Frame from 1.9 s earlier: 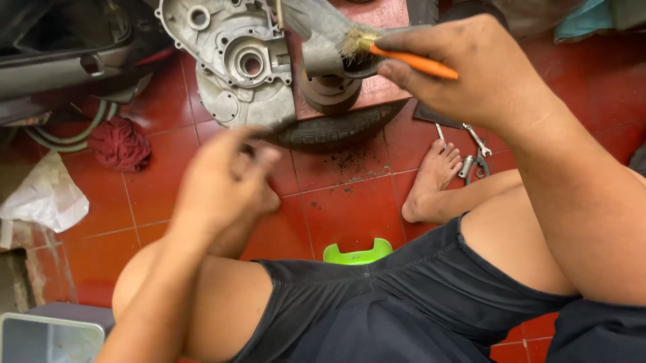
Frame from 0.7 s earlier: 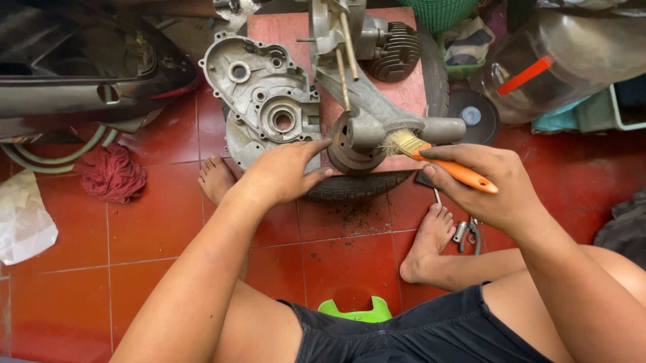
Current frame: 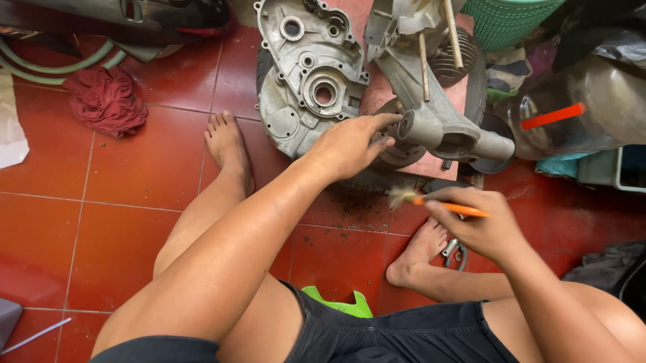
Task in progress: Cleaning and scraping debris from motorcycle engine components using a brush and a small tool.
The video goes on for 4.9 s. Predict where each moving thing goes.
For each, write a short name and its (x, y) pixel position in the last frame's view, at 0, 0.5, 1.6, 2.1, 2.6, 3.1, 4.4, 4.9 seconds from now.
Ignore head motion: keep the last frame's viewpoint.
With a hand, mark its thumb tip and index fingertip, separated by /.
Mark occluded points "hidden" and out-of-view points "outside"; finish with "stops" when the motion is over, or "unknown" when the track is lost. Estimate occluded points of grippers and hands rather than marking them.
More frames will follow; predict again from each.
orange-handled paintbrush: (440, 205) (398, 205) (427, 183) (416, 181) (401, 185) stops
dark gray-handled screwdriver: (446, 164) (446, 164) (446, 164) (468, 160) (488, 157) (508, 153) (441, 114) (437, 126)
left hand: (391, 141)/(399, 118) (390, 143)/(403, 115) (401, 145)/(412, 114) (398, 146)/(412, 115) (390, 160)/(399, 120) (384, 162)/(394, 118) (430, 135)/(399, 123) (426, 137)/(404, 122)
right hand: (427, 205)/(424, 199) (392, 212)/(391, 203) (415, 180)/(415, 175) (428, 183)/(422, 158) (443, 164)/(452, 156) (508, 153)/(508, 158) (398, 109)/(425, 115) (394, 112)/(414, 123)

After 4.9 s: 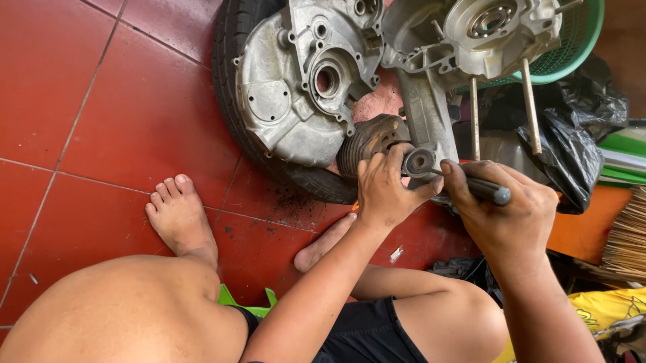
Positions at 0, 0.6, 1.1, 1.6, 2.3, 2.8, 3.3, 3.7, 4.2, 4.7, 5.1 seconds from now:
dark gray-handled screwdriver: (472, 186) (452, 149) (446, 165) (467, 211) (469, 200) (453, 178) (512, 218) (485, 221) (477, 220) (480, 205) (469, 205)
left hand: (443, 184)/(411, 153) (442, 185)/(411, 152) (443, 186)/(410, 162) (440, 187)/(412, 157) (442, 184)/(422, 145) (443, 184)/(421, 157) (441, 183)/(418, 165) (426, 169)/(413, 162) (406, 158)/(385, 152) (396, 163)/(381, 147) (404, 166)/(395, 151)
right hand: (448, 161)/(462, 179) (427, 139)/(469, 171) (423, 161)/(449, 168) (465, 187)/(456, 202) (461, 212)/(453, 190) (447, 195)/(452, 177) (515, 226)/(510, 206) (481, 226)/(477, 211) (468, 222)/(469, 209) (466, 204)/(467, 187) (460, 204)/(455, 194)

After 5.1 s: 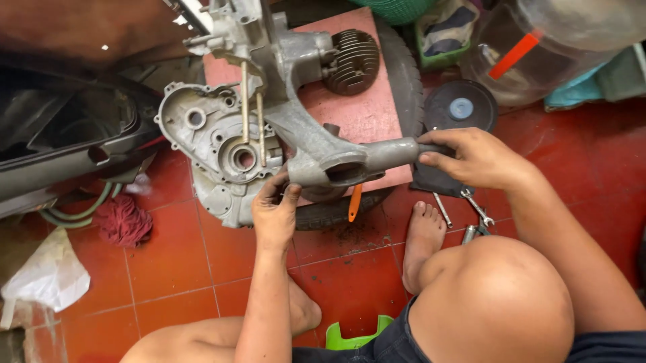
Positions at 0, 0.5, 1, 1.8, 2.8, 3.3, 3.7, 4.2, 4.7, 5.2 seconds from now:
dark gray-handled screwdriver: (432, 149) (431, 154) (457, 157) (385, 206) (354, 196) (340, 188) (339, 183) (337, 182) (336, 181) (348, 186)
left hand: (299, 182)/(291, 174) (294, 180)/(290, 178) (290, 181)/(287, 181) (267, 204)/(256, 182) (255, 193)/(252, 161) (287, 210)/(281, 166) (292, 206)/(278, 163) (292, 213)/(278, 168) (288, 219)/(282, 177) (272, 229)/(274, 184)
right hand: (424, 156)/(418, 146) (420, 156)/(414, 146) (451, 161)/(446, 153) (381, 212)/(389, 198) (356, 204)/(370, 194) (338, 196)/(351, 190) (349, 197)/(350, 184) (356, 190)/(355, 176) (339, 180)/(348, 182) (360, 190)/(365, 183)

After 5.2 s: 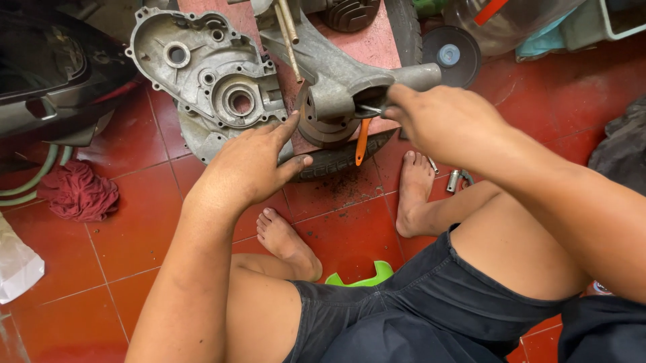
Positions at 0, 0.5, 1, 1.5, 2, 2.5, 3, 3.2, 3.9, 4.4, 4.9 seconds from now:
dark gray-handled screwdriver: (382, 111) (377, 110) (387, 112) (378, 115) (365, 108) (380, 109) (389, 107) (384, 105) (387, 106) (397, 99) (388, 105)
left hand: (303, 162)/(296, 117) (309, 153)/(301, 103) (306, 158)/(295, 116) (306, 164)/(298, 120) (313, 170)/(302, 121) (319, 171)/(307, 122) (319, 171)/(308, 125) (319, 172)/(308, 126) (317, 174)/(307, 130) (323, 178)/(313, 134) (328, 183)/(319, 139)
right hand: (397, 113)/(397, 108) (381, 117)/(394, 111) (409, 136)/(403, 118) (389, 110)/(392, 112) (390, 130)/(381, 116) (395, 124)/(394, 107) (395, 100)/(400, 109) (388, 106)/(401, 99) (393, 104)/(406, 102) (408, 92)/(408, 90) (397, 96)/(398, 95)

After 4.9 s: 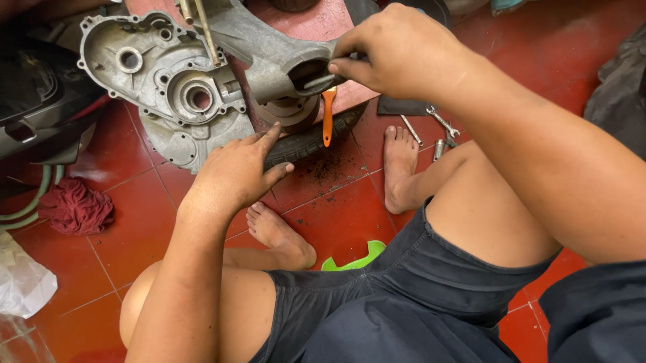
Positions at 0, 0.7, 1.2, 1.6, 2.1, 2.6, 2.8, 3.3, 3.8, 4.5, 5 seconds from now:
dark gray-handled screwdriver: (331, 78) (307, 83) (319, 78) (317, 78) (313, 79) (312, 82) (322, 79) (322, 83) (309, 150) (237, 137) (219, 122)
left hand: (290, 166)/(278, 123) (290, 163)/(278, 123) (291, 165)/(280, 122) (293, 166)/(283, 127) (303, 166)/(292, 128) (303, 168)/(294, 129) (303, 166)/(293, 128) (306, 162)/(295, 123) (290, 164)/(278, 116) (224, 151)/(226, 144) (211, 139)/(214, 127)
right hand: (336, 66)/(341, 65) (311, 86)/(329, 74) (326, 74)/(337, 66) (312, 81)/(331, 75) (318, 77)/(334, 73) (317, 78)/(336, 71) (326, 83)/(344, 80) (329, 79)/(338, 70) (314, 145)/(311, 120) (357, 130)/(331, 115) (356, 118)/(334, 120)

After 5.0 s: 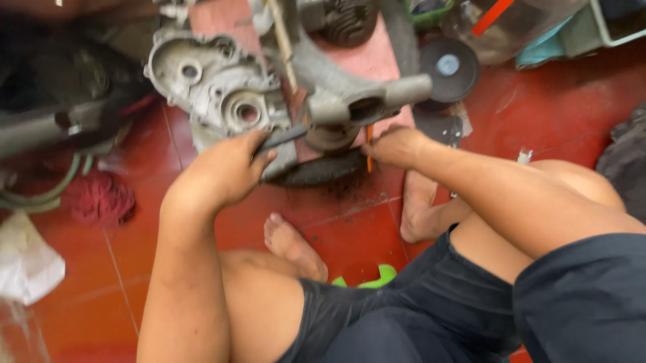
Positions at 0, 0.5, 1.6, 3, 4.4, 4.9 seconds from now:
orange-handled paintbrush: (369, 144) (366, 163) (391, 111) (373, 138) (399, 116) (378, 139)
dark gray-handled screwdriver: (277, 139) (263, 167) (292, 166) (287, 172) (288, 175) (294, 177)
left hand: (270, 154)/(269, 142) (256, 182)/(258, 170) (284, 177)/(273, 178) (281, 183)/(274, 179) (283, 186)/(276, 184) (284, 188)/(276, 188)
right hand: (386, 147)/(364, 146) (360, 170)/(376, 158) (380, 115)/(376, 113) (399, 138)/(351, 113) (391, 120)/(377, 103) (369, 147)/(360, 123)

